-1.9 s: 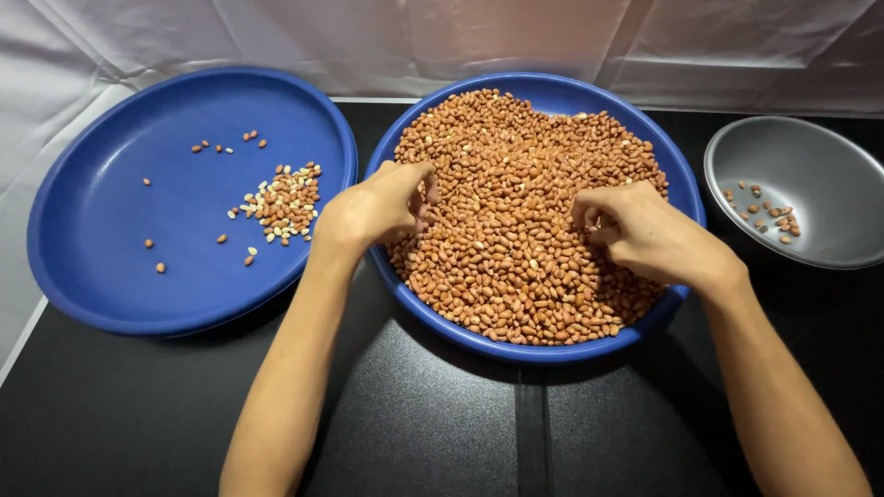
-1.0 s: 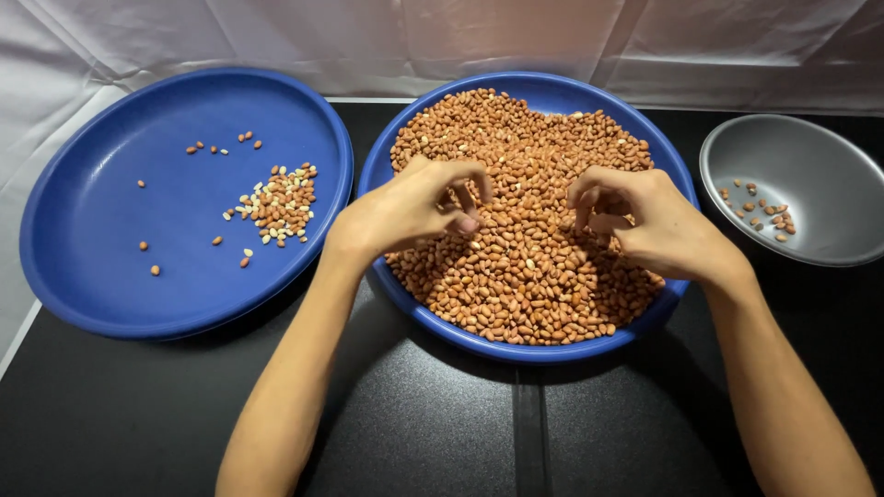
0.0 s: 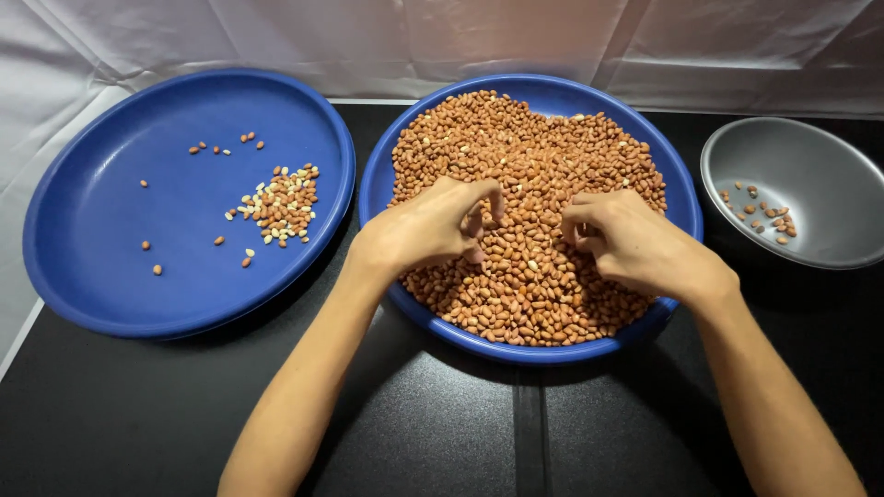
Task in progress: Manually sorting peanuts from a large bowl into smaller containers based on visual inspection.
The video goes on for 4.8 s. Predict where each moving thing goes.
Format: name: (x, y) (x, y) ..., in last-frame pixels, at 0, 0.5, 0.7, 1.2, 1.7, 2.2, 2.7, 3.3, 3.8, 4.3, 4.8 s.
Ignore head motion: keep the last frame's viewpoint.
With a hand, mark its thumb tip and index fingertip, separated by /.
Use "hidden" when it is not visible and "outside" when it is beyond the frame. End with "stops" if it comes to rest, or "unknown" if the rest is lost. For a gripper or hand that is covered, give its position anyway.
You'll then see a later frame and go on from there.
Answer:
reddish-brown peanut: hidden hidden hidden hidden (562, 218) (550, 228) (565, 213) (565, 204) (512, 197) (260, 144) (166, 211)
left hand: (470, 252)/(503, 190) (506, 265)/(518, 246) (509, 268)/(506, 254) (531, 240)/(554, 205) (555, 236)/(569, 216) (544, 237)/(560, 227) (565, 228)/(567, 223) (561, 217)/(581, 204) (502, 211)/(521, 200) (234, 152)/(260, 148) (436, 193)/(412, 164)
right hand: (577, 246)/(579, 249) (574, 249)/(566, 249) (574, 247)/(580, 245) (568, 220)/(569, 229) (564, 208)/(559, 225) (574, 204)/(562, 239) (591, 190)/(556, 163) (557, 194)/(558, 153) (582, 194)/(565, 169) (585, 203)/(578, 186) (565, 211)/(579, 177)

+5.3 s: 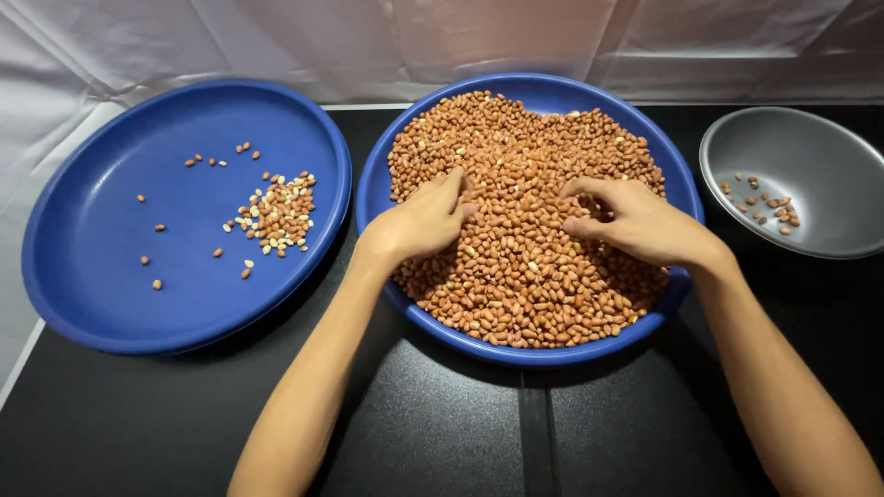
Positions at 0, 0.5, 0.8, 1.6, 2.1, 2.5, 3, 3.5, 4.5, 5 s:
left hand: (473, 205)/(465, 194) (506, 208)/(537, 191) (501, 217)/(534, 192) (507, 256)/(530, 211) (489, 232)/(511, 206) (507, 232)/(528, 200) (514, 248)/(533, 223) (505, 239)/(522, 218) (546, 226)/(558, 194) (532, 219)/(545, 194)
right hand: (559, 223)/(553, 203) (583, 213)/(538, 195) (566, 222)/(546, 197) (587, 226)/(549, 209) (566, 233)/(539, 214) (560, 227)/(551, 225) (568, 255)/(550, 237) (573, 239)/(558, 243) (555, 217)/(568, 198) (560, 208)/(567, 204)

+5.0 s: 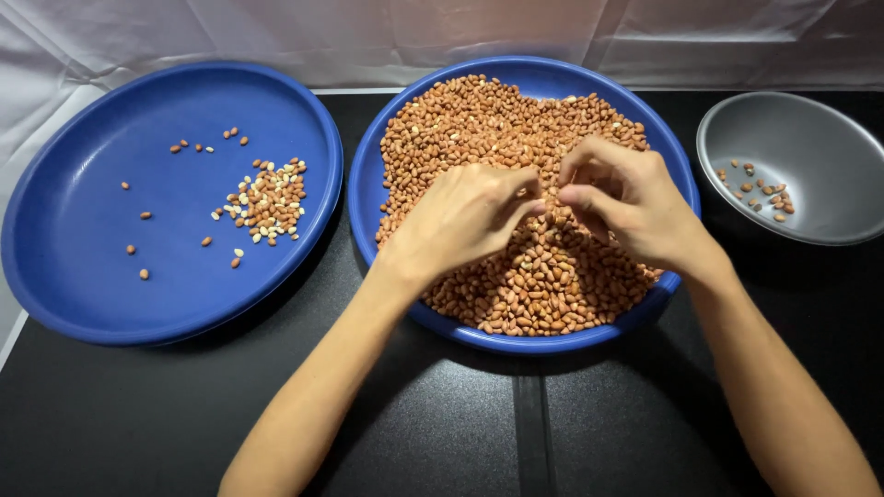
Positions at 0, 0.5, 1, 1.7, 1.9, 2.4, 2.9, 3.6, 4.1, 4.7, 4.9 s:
oblong pinkish-brown peanut: (541, 199) hidden hidden hidden hidden hidden (170, 226) stops
pale split peanut: hidden hidden (516, 221) hidden hidden hidden (231, 223) stops
left hand: (527, 205)/(540, 179) (493, 207)/(491, 205) (514, 228)/(508, 234) (514, 241)/(512, 241) (419, 178)/(419, 182) (248, 154)/(231, 118) (442, 293)/(446, 183) (495, 204)/(518, 166) (476, 200)/(501, 166) (496, 252)/(513, 208) (518, 255)/(529, 210)
right hand: (556, 193)/(563, 190) (525, 292)/(524, 291) (521, 224)/(515, 217) (522, 222)/(554, 220) (549, 195)/(571, 201) (556, 203)/(570, 203) (537, 317)/(485, 254) (559, 208)/(539, 202) (521, 291)/(496, 279) (545, 241)/(541, 240) (534, 229)/(532, 225)

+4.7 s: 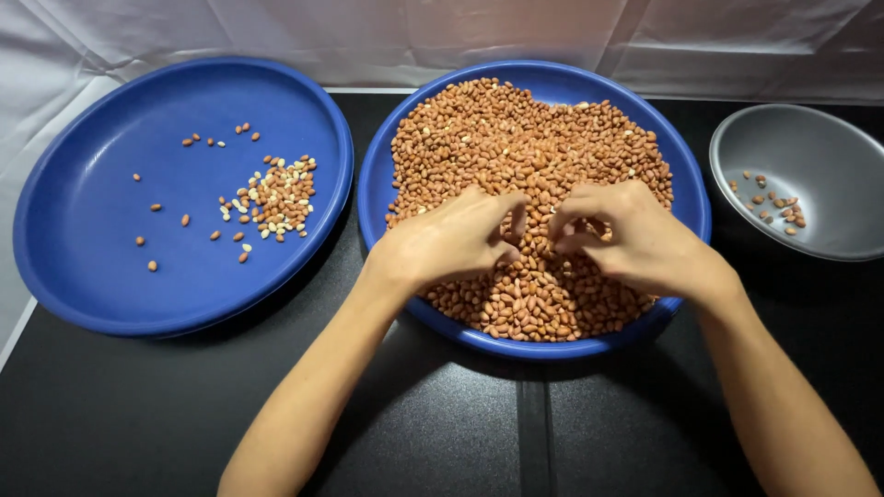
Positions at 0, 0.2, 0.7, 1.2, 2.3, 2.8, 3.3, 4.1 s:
small brown peanut: hidden (552, 233) (572, 187) hidden hidden (570, 205) (369, 163) hidden
left hand: (508, 257)/(526, 213) (531, 261)/(542, 216) (550, 214)/(560, 187) (526, 206)/(526, 190) (519, 217)/(530, 195) (556, 212)/(583, 171) (371, 182)/(367, 173) (432, 212)/(423, 195)
right hand: (558, 248)/(554, 247) (547, 235)/(546, 231) (570, 193)/(572, 180) (592, 193)/(581, 187) (566, 210)/(574, 207) (568, 200)/(574, 212) (553, 220)/(558, 214) (583, 207)/(589, 206)

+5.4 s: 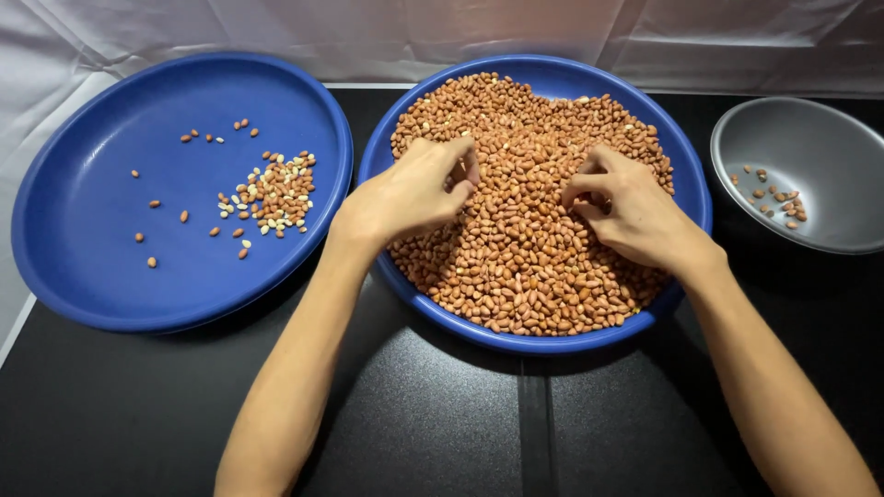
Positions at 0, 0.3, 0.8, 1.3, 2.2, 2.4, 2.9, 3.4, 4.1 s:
left hand: (468, 187)/(472, 183) (512, 206)/(531, 184) (543, 220)/(562, 193) (531, 229)/(551, 204) (451, 209)/(464, 215) (332, 148)/(342, 152) (428, 155)/(430, 121) (525, 181)/(509, 160) (474, 208)/(501, 200)
right hand: (578, 210)/(568, 208) (565, 209)/(564, 207) (560, 221)/(568, 220) (575, 228)/(569, 220) (605, 215)/(592, 220) (611, 210)/(596, 211) (636, 200)/(601, 147) (604, 202)/(553, 164) (566, 248)/(552, 231)

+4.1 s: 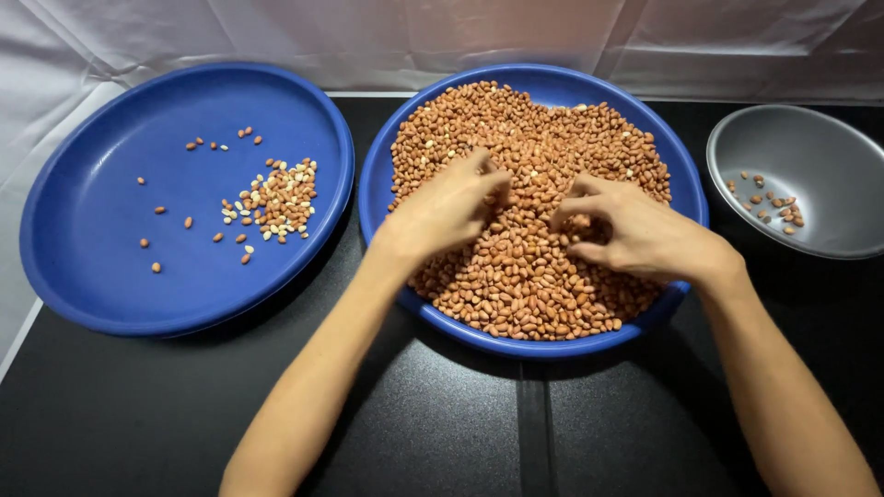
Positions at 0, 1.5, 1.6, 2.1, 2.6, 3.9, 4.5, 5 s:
left hand: (475, 213)/(502, 206) (505, 229)/(514, 214) (498, 227)/(526, 203) (504, 229)/(511, 222) (509, 228)/(531, 198) (521, 266)/(527, 254) (510, 254)/(521, 248) (512, 255)/(512, 248)
right hand: (565, 253)/(552, 236) (583, 230)/(571, 219) (590, 225)/(579, 211) (578, 255)/(576, 249) (571, 234)/(560, 221) (565, 278)/(560, 278) (582, 264)/(568, 262) (566, 283)/(524, 275)

